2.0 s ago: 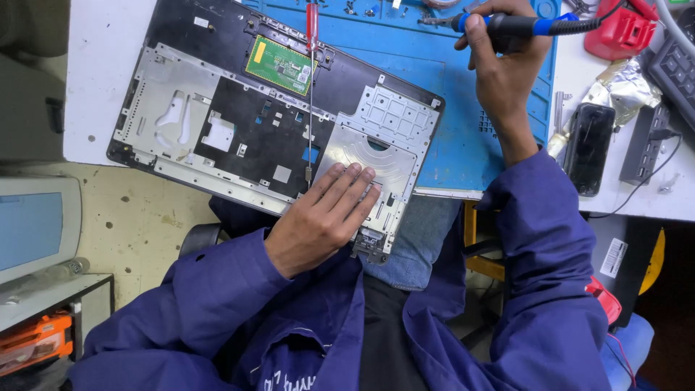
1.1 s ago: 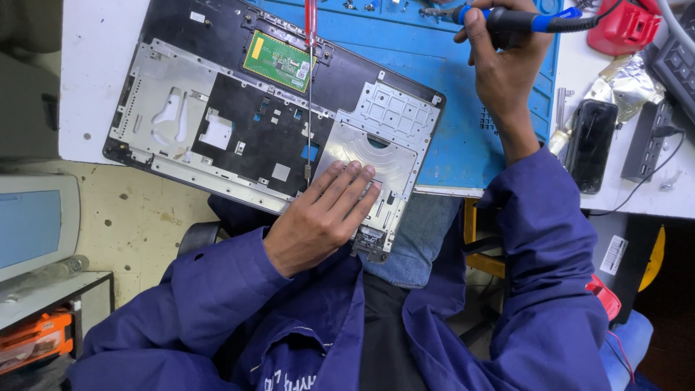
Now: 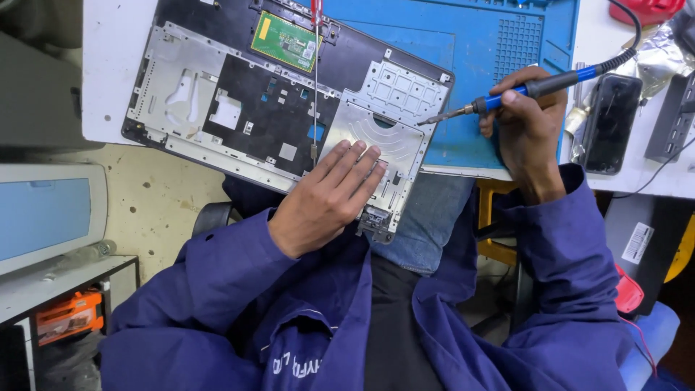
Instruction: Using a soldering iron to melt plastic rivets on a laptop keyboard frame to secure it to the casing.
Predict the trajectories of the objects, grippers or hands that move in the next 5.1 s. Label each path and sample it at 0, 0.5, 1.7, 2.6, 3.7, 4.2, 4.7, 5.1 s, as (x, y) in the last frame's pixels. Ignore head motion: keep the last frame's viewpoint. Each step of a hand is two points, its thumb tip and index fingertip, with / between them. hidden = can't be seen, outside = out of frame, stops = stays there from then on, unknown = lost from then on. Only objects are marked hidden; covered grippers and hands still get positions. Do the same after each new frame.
blue and black soldering iron: (521, 93) (510, 93) (509, 115) (508, 111) stops
left hand: (353, 187)/(384, 165) (365, 183)/(381, 165) (400, 156)/(395, 116) (392, 140)/(394, 116) stops
right hand: (500, 91)/(500, 90) (492, 88)/(490, 91) (492, 113)/(499, 112) (492, 105)/(503, 109) (493, 105)/(505, 107) (493, 107)/(507, 106) (498, 101)/(505, 105) (493, 102)/(500, 103)

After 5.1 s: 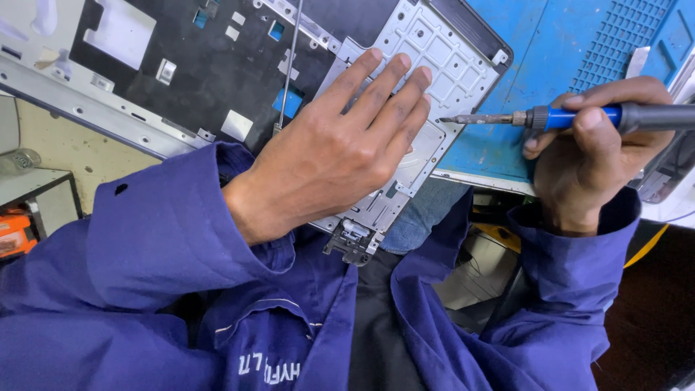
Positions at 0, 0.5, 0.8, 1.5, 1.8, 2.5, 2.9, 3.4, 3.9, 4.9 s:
right hand: (580, 105)/(585, 105) (593, 107)/(592, 106) (585, 120)/(596, 108) (583, 100)/(591, 109) (581, 101)/(591, 107) (591, 104)/(593, 109) (582, 107)/(594, 113) (583, 110)/(593, 113) (574, 105)/(589, 109) (577, 101)/(591, 108)

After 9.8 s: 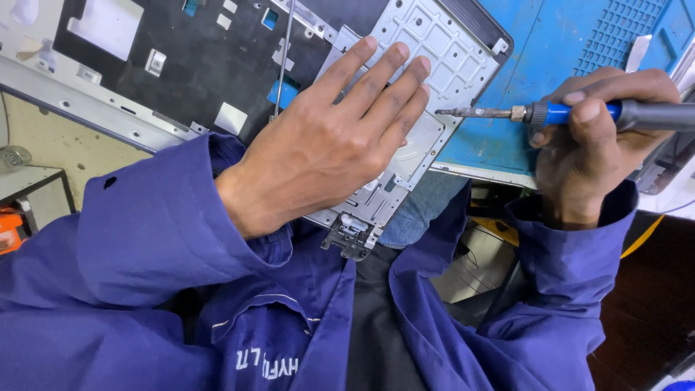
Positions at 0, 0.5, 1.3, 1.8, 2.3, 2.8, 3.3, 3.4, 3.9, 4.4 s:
right hand: (576, 93)/(586, 97) (578, 93)/(590, 100) (575, 97)/(586, 101) (575, 94)/(585, 100) (580, 96)/(585, 102) (592, 106)/(587, 100) (577, 105)/(584, 104) (578, 105)/(584, 104) (577, 109)/(585, 106) (570, 109)/(584, 106)

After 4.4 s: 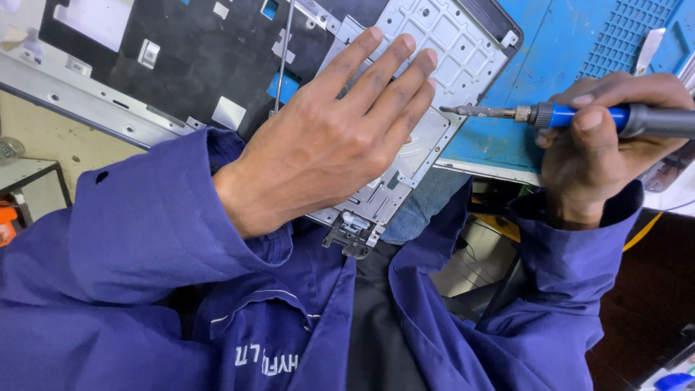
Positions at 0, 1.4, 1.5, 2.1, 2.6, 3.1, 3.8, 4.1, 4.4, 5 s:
blue and black soldering iron: (603, 118) (611, 123) (611, 121) (607, 118) (636, 106) (645, 103) (631, 109) (623, 108) (629, 108) (624, 112)
left hand: (407, 123)/(427, 82) (405, 129)/(427, 104) (406, 130)/(428, 105) (402, 124)/(423, 104) (404, 122)/(426, 108) (422, 126)/(435, 103) (415, 141)/(453, 103) (422, 140)/(460, 103) (410, 135)/(456, 101) (415, 141)/(451, 100)
right hand: (580, 104)/(594, 102) (590, 101)/(609, 106) (594, 99)/(608, 106) (590, 96)/(596, 106) (625, 81)/(618, 100) (638, 83)/(632, 92) (624, 86)/(623, 95) (616, 82)/(617, 98) (619, 83)/(619, 96) (616, 90)/(624, 99)

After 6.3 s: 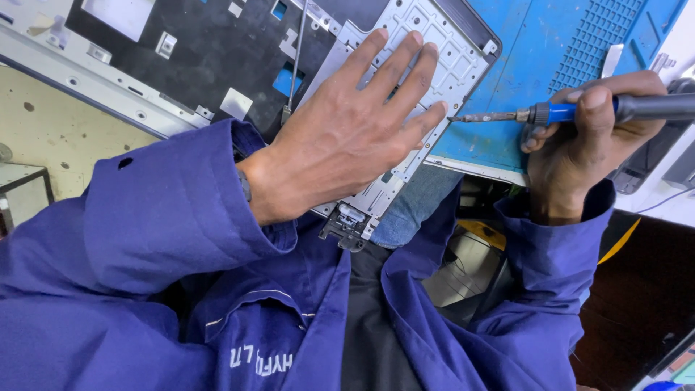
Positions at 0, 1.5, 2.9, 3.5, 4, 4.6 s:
blue and black soldering iron: (594, 110) (597, 109) (594, 113) (608, 111) outside outside
right hand: (593, 88)/(594, 101) (594, 91)/(595, 101) (583, 90)/(589, 103) (603, 89)/(601, 101) outside/(676, 28) outside

